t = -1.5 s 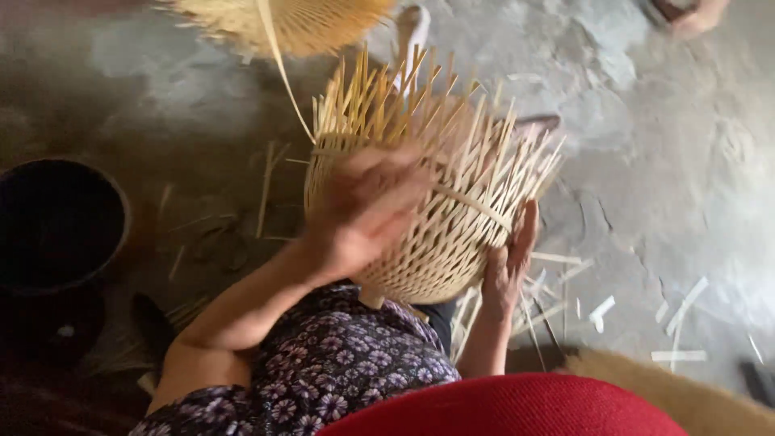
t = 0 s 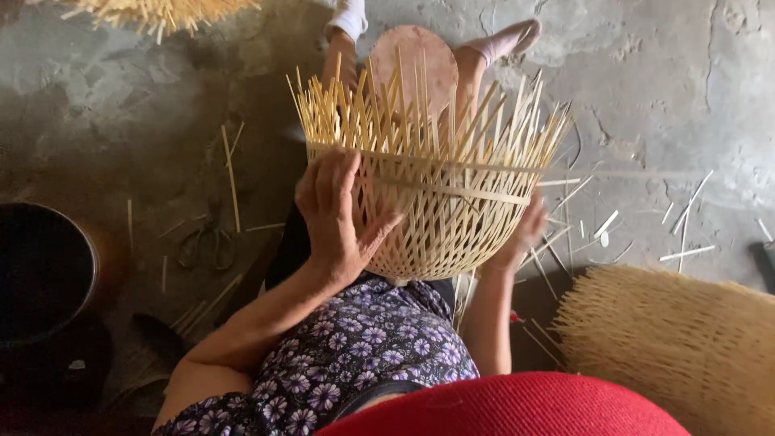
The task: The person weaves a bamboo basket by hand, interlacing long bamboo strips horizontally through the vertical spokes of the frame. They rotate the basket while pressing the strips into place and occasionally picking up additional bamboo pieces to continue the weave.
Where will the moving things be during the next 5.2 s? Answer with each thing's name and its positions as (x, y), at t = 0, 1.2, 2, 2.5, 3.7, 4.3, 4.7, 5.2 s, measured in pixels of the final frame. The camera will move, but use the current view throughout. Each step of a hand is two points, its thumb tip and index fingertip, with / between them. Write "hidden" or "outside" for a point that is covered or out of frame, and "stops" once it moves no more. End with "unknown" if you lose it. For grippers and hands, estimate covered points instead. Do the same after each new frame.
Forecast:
unfinished woven bamboo basket: (424, 188) (437, 198) (445, 196) (451, 193) (455, 189) (443, 190) stops
long thin bamboo strip: (605, 173) (638, 183) (624, 190) (640, 207) (642, 175) (620, 185) stops
left hand: (398, 208)/(349, 153) (453, 180)/(462, 159) (455, 189)/(450, 177) (465, 185)/(458, 180) (453, 176)/(458, 165) (449, 188)/(455, 148) (453, 186)/(454, 168) (442, 183)/(451, 159)
right hand: (548, 202)/(538, 187) (521, 193)/(529, 184) (489, 174)/(501, 150) (467, 168)/(477, 162) (543, 162)/(553, 159) (477, 177)/(488, 170) (470, 169)/(475, 162) (521, 158)/(531, 151)

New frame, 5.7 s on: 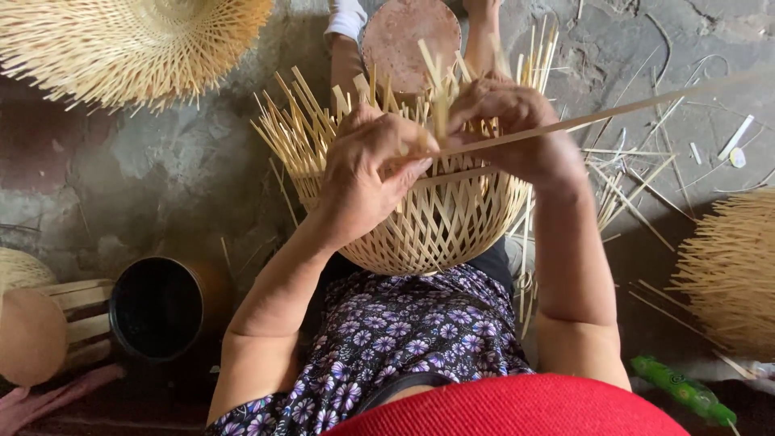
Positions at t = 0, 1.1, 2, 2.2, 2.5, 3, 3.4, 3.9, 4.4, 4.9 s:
long thin bamboo strip: (581, 121) (581, 105) (576, 93) (588, 99) (585, 99) (586, 109) (592, 113) (601, 113) (595, 110) (594, 107)
left hand: (433, 160)/(422, 134) (427, 148)/(415, 125) (442, 151)/(438, 119) (444, 154)/(450, 119) (448, 155)/(447, 108) (458, 166)/(460, 123) (455, 166)/(456, 134) (456, 165)/(457, 137) (457, 159)/(452, 114) (448, 153)/(446, 124)
right hand: (458, 152)/(457, 132) (444, 133)/(453, 117) (481, 133)/(480, 133) (452, 128)/(456, 115) (464, 129)/(467, 120) (468, 136)/(473, 128) (453, 133)/(458, 116) (440, 147)/(448, 125) (479, 143)/(479, 143) (522, 162)/(520, 138)

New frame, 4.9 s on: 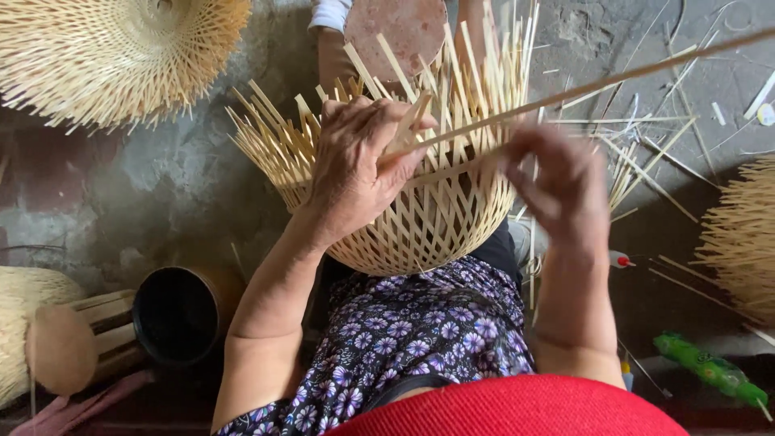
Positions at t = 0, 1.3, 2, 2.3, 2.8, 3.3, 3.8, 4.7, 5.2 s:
unfinished woven bamboo basket: (400, 172) (373, 192) (374, 197) (379, 196) (373, 199) (360, 198) (376, 190) stops
long thin bamboo strip: (575, 92) (546, 122) (542, 130) (545, 138) (550, 148) (509, 78) (469, 120) (488, 132) (493, 98)
left hand: (425, 151)/(417, 123) (410, 174)/(326, 81) (382, 174)/(370, 164) (381, 176)/(369, 168) (386, 178)/(371, 169) (385, 169)/(372, 158) (382, 165)/(375, 146) (390, 151)/(370, 155) (378, 166)/(360, 169)
right hand: (497, 159)/(491, 134) (408, 145)/(414, 122) (418, 140)/(421, 110) (421, 140)/(430, 103) (404, 146)/(411, 125) (471, 148)/(461, 126) (453, 132)/(469, 135) (440, 128)/(455, 126) (420, 132)/(448, 144)

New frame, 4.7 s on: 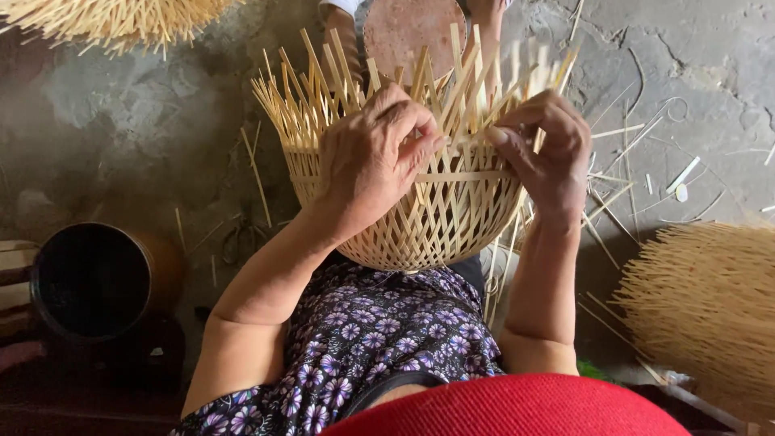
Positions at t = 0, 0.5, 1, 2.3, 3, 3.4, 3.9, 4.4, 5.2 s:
unfinished woven bamboo basket: (414, 172) (418, 172) (422, 169) (426, 166) (433, 168) (434, 167) (432, 163) (428, 167) (421, 163)
long thin bamboo strip: (539, 142) (562, 112) (590, 118) (614, 112) (620, 116) (624, 113) (612, 111) (620, 110) (573, 109)
left hand: (439, 138)/(418, 137) (435, 149)/(418, 148) (429, 154)/(420, 142) (451, 149)/(467, 151) (466, 164)/(471, 158) (454, 171)/(463, 160) (441, 159)/(448, 158) (430, 158)/(429, 157) (453, 227)/(460, 167)
right hand: (491, 128)/(503, 130) (477, 127)/(496, 145) (525, 148)/(539, 139) (503, 223)/(507, 180) (507, 230)/(507, 186) (504, 236)/(503, 187) (492, 238)/(493, 187) (523, 179)/(532, 152) (483, 125)/(496, 130)

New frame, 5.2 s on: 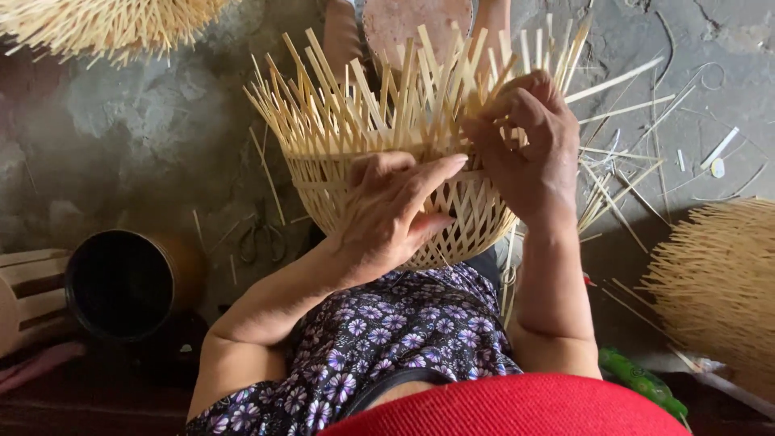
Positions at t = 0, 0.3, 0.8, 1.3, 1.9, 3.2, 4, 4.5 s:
unfinished woven bamboo basket: (412, 163) (415, 168) (409, 170) (423, 173) (412, 171) (426, 183) (419, 178) (417, 171)
long thin bamboo strip: (569, 99) (625, 109) (570, 113) (534, 141) (520, 140) (616, 130) (624, 134) (605, 128)
left hand: (451, 227)/(450, 166) (450, 224)/(410, 151) (449, 222)/(421, 162) (398, 183)/(377, 144) (418, 174)/(403, 181) (454, 173)/(440, 160) (464, 161)/(438, 137) (429, 216)/(405, 169)
right hand: (475, 120)/(489, 125) (499, 134)/(512, 131) (488, 159)/(506, 154) (498, 158)/(514, 152) (495, 150)/(514, 147) (481, 126)/(489, 117) (467, 148)/(483, 128) (460, 152)/(465, 128)

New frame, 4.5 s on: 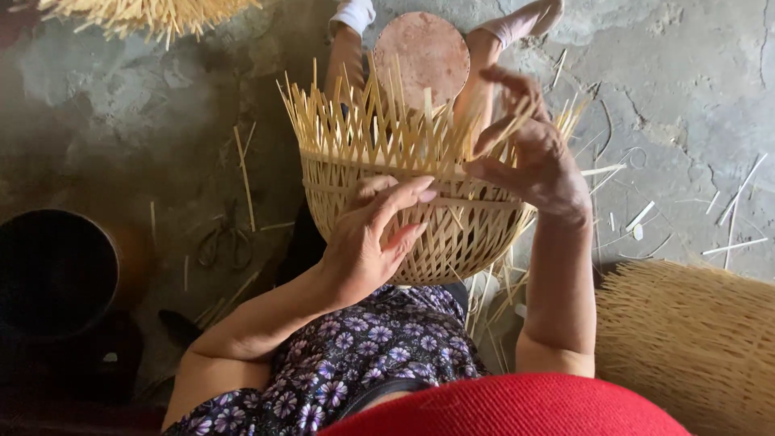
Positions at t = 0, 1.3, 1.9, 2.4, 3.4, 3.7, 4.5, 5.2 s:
unfinished woven bamboo basket: (424, 184) (406, 177) (409, 177) (408, 175) (424, 192) stops
long thin bamboo strip: (587, 172) (576, 169) (548, 168) (543, 167) (597, 179) (592, 183) (626, 181) (581, 172)
left hand: (425, 228)/(421, 179) (417, 263)/(408, 201) (410, 258)/(409, 196) (404, 249)/(408, 191) (461, 170)/(454, 138) (459, 177)/(447, 160) (394, 163)/(380, 137) (296, 174)/(321, 153)
right hand: (463, 174)/(471, 154) (460, 167)/(500, 127) (451, 173)/(448, 169) (444, 170)/(453, 164) (475, 155)/(480, 138) (470, 156)/(474, 138) (478, 144)/(512, 117) (529, 198)/(507, 180)

